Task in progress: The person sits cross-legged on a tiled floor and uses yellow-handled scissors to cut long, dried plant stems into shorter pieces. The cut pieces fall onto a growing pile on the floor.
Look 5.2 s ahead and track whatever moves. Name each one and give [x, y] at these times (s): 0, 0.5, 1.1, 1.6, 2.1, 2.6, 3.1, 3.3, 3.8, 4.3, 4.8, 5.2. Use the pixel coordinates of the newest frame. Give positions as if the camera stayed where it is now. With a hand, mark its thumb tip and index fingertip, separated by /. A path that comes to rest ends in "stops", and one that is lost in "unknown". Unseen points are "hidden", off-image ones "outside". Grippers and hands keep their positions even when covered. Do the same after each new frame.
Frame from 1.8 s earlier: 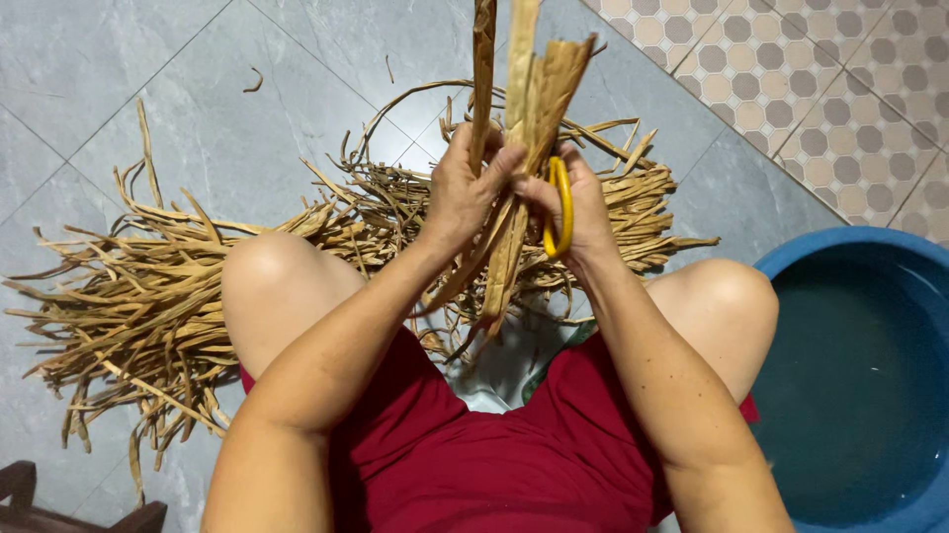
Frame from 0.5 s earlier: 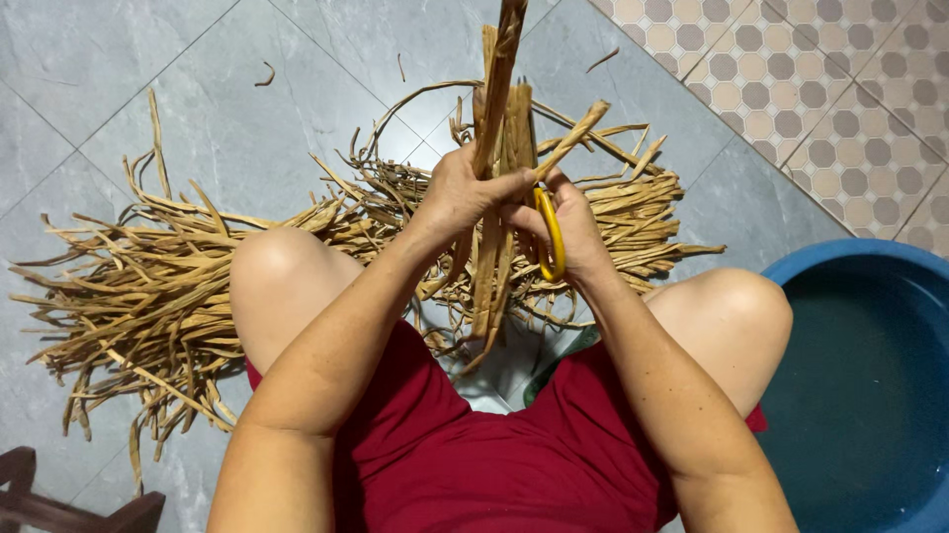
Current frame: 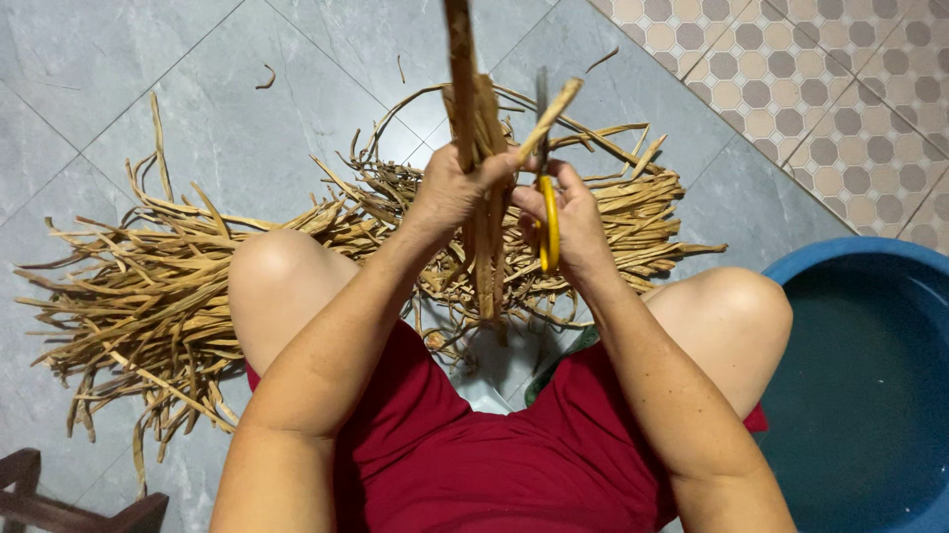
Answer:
yellow-handled scissors: [546, 178] [613, 161] [592, 193] [619, 179] [552, 197] [559, 201] [559, 197] [556, 195] [546, 210] [536, 211] [538, 207] [541, 204]
bunch of long dried plant stems: [480, 170] [464, 166] [443, 162] [448, 164] [482, 179] [481, 194] [481, 182] [481, 183] [477, 181] [482, 184] [484, 186] [486, 195]
left hand: [515, 159]/[518, 157] [502, 163]/[498, 162] [483, 165]/[478, 158] [489, 157]/[480, 148] [514, 171]/[507, 166] [495, 170]/[526, 173] [506, 171]/[515, 159] [510, 169]/[516, 162] [508, 166]/[503, 149] [508, 170]/[510, 167] [513, 171]/[513, 168] [516, 180]/[513, 179]
right hand: [519, 193]/[529, 171] [587, 165]/[593, 140] [561, 216]/[569, 179] [577, 193]/[583, 173] [522, 207]/[531, 185] [530, 215]/[535, 179] [527, 207]/[540, 172] [521, 208]/[540, 170] [510, 224]/[529, 177] [499, 221]/[522, 181] [504, 217]/[518, 190] [510, 211]/[523, 200]

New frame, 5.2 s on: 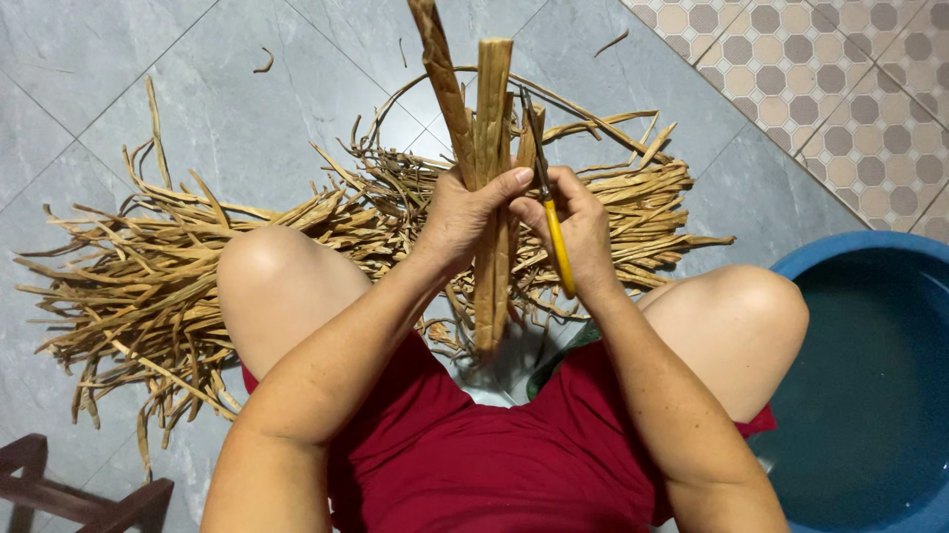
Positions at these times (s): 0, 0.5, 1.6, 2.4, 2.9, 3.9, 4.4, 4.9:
yellow-handled scissors: [546, 195] [597, 181] [612, 160] [570, 186] [535, 204] [585, 174] [615, 162] [621, 155]
bunch of long dried plant stems: [489, 185] [504, 194] [499, 196] [479, 181] [475, 180] [493, 189] [511, 200] [528, 214]
left hand: [520, 171]/[518, 169] [532, 190]/[550, 180] [540, 199]/[548, 183] [506, 163]/[505, 164] [504, 159]/[504, 155] [522, 178]/[527, 176] [544, 202]/[548, 178] [556, 216]/[553, 186]
right hand: [514, 202]/[527, 191] [546, 191]/[574, 158] [563, 179]/[584, 142] [527, 202]/[555, 156] [499, 222]/[523, 184] [542, 187]/[558, 169] [563, 177]/[592, 144] [577, 172]/[599, 140]

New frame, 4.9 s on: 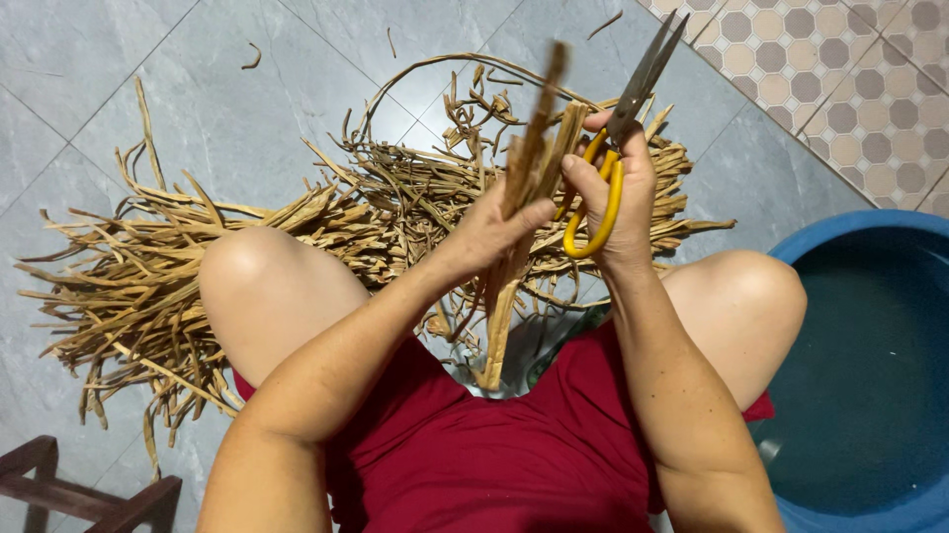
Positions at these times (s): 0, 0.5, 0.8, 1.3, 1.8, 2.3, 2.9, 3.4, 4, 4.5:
yellow-handled scissors: [614, 141] [589, 155] [590, 156] [549, 193] [534, 197] [541, 188] [563, 178] [585, 156] [593, 156] [545, 188]
bunch of long dried plant stems: [522, 204] [493, 189] [502, 197] [470, 174] [468, 176] [476, 180] [509, 204] [508, 204] [500, 200] [476, 181]
left hand: [550, 205]/[547, 174] [527, 182]/[525, 180] [538, 197]/[536, 182] [497, 154]/[497, 151] [498, 153]/[498, 149] [510, 164]/[508, 165] [537, 201]/[544, 164] [537, 209]/[548, 179] [526, 189]/[536, 164] [490, 149]/[506, 143]
right hand: [570, 159]/[591, 126] [544, 172]/[566, 135] [544, 169]/[574, 134] [508, 214]/[540, 154] [493, 215]/[517, 175] [509, 198]/[522, 178] [528, 186]/[551, 149] [539, 167]/[575, 130] [541, 172]/[581, 128] [502, 209]/[541, 149]

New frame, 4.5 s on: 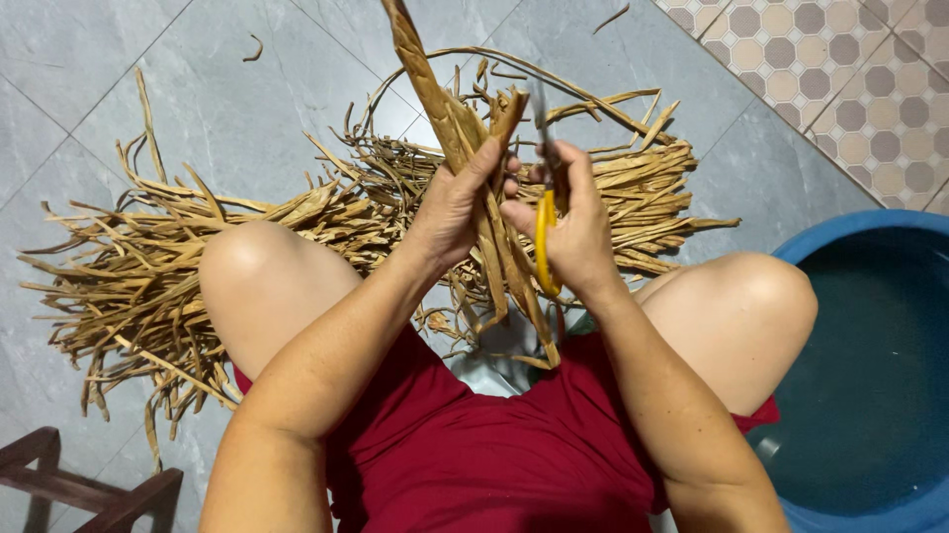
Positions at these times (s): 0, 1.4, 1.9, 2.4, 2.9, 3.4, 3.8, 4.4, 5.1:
yellow-handled scissors: [547, 185] [565, 182] [551, 182] [612, 149] [580, 164] [530, 203] [531, 201] [607, 155] [632, 143]
bunch of long dried plant stems: [477, 178] [497, 194] [504, 202] [493, 185] [489, 186] [469, 175] [469, 174] [502, 195] [519, 202]
left hand: [492, 145]/[508, 139] [520, 191]/[538, 158] [538, 217]/[547, 173] [519, 183]/[527, 169] [520, 176]/[517, 176] [497, 154]/[492, 155] [500, 154]/[497, 162] [530, 189]/[528, 181] [545, 211]/[536, 184]
right hand: [503, 206]/[544, 145] [526, 193]/[551, 154] [517, 192]/[545, 150] [563, 176]/[585, 136] [540, 179]/[566, 137] [493, 222]/[517, 171] [498, 209]/[509, 183] [556, 168]/[587, 132] [582, 160]/[609, 122]

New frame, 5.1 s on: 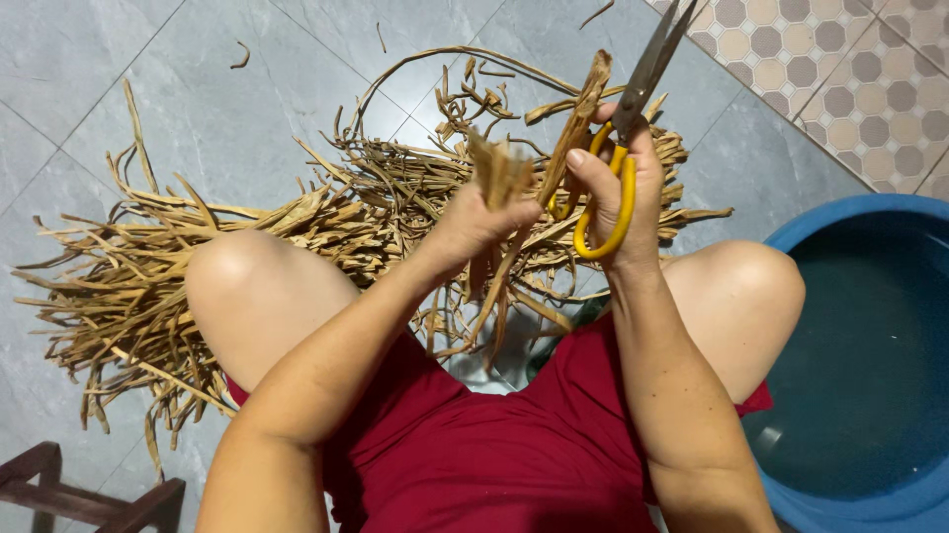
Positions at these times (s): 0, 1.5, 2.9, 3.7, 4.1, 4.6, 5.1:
yellow-handled scissors: [621, 136] [529, 197] [558, 168] [545, 160] [624, 147] [621, 165] [517, 203]
bunch of long dried plant stems: [512, 200] [463, 179] [467, 180] [512, 154] [580, 128] [274, 79] [250, 85]
left hand: [538, 208]/[528, 181] [489, 155]/[484, 134] [498, 159]/[496, 157] [535, 179]/[505, 95] [566, 226]/[571, 221] [201, 45]/[232, 19] [180, 69]/[201, 53]
right hand: [573, 155]/[598, 116] [488, 220]/[528, 162] [516, 189]/[536, 155] [509, 185]/[528, 139] [573, 154]/[615, 104] [590, 167]/[601, 140] [493, 217]/[496, 190]

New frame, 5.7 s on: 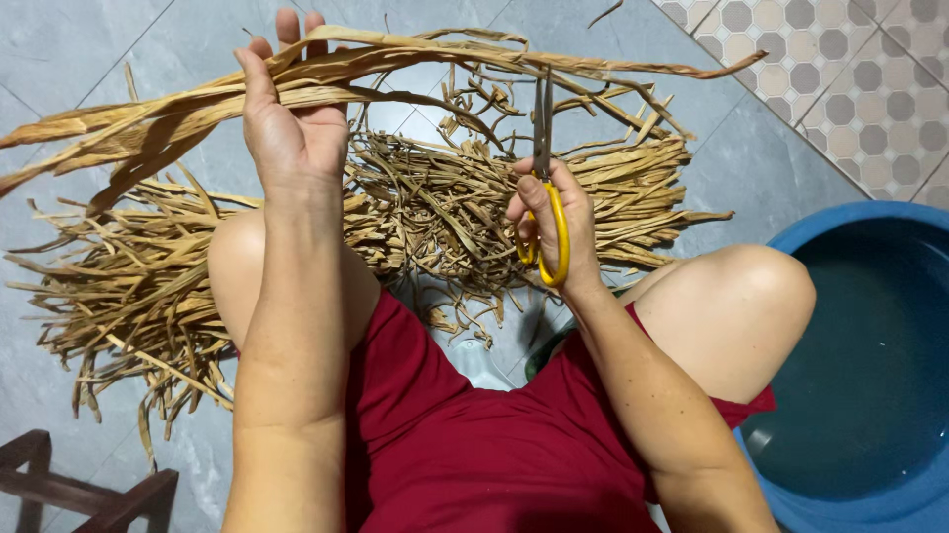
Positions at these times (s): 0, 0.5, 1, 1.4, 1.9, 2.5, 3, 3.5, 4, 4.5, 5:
yellow-handled scissors: [541, 181] [539, 190] [513, 190] [521, 192] [556, 189] [543, 186] [557, 202] [576, 162] [529, 207] [508, 198] [519, 170]
bunch of long dried plant stems: [297, 77] [295, 72] [322, 87] [351, 98] [277, 63] [283, 74] [236, 64] [242, 74] [222, 73] [224, 86] [202, 104]
left hand: [232, 54]/[258, 42] [231, 58]/[255, 46] [263, 61]/[289, 50] [301, 65]/[326, 57] [200, 44]/[235, 29] [218, 41]/[263, 50] [147, 52]/[169, 37] [160, 54]/[184, 43] [140, 58]/[158, 40] [144, 66]/[159, 55] [121, 83]/[141, 72]
right hand: [526, 177]/[518, 170] [531, 185]/[514, 185] [509, 186]/[490, 190] [510, 184]/[495, 197] [544, 206]/[525, 193] [548, 186]/[518, 197] [538, 201]/[529, 185] [562, 159]/[552, 154] [521, 190]/[511, 202] [502, 180]/[485, 197] [519, 153]/[501, 167]

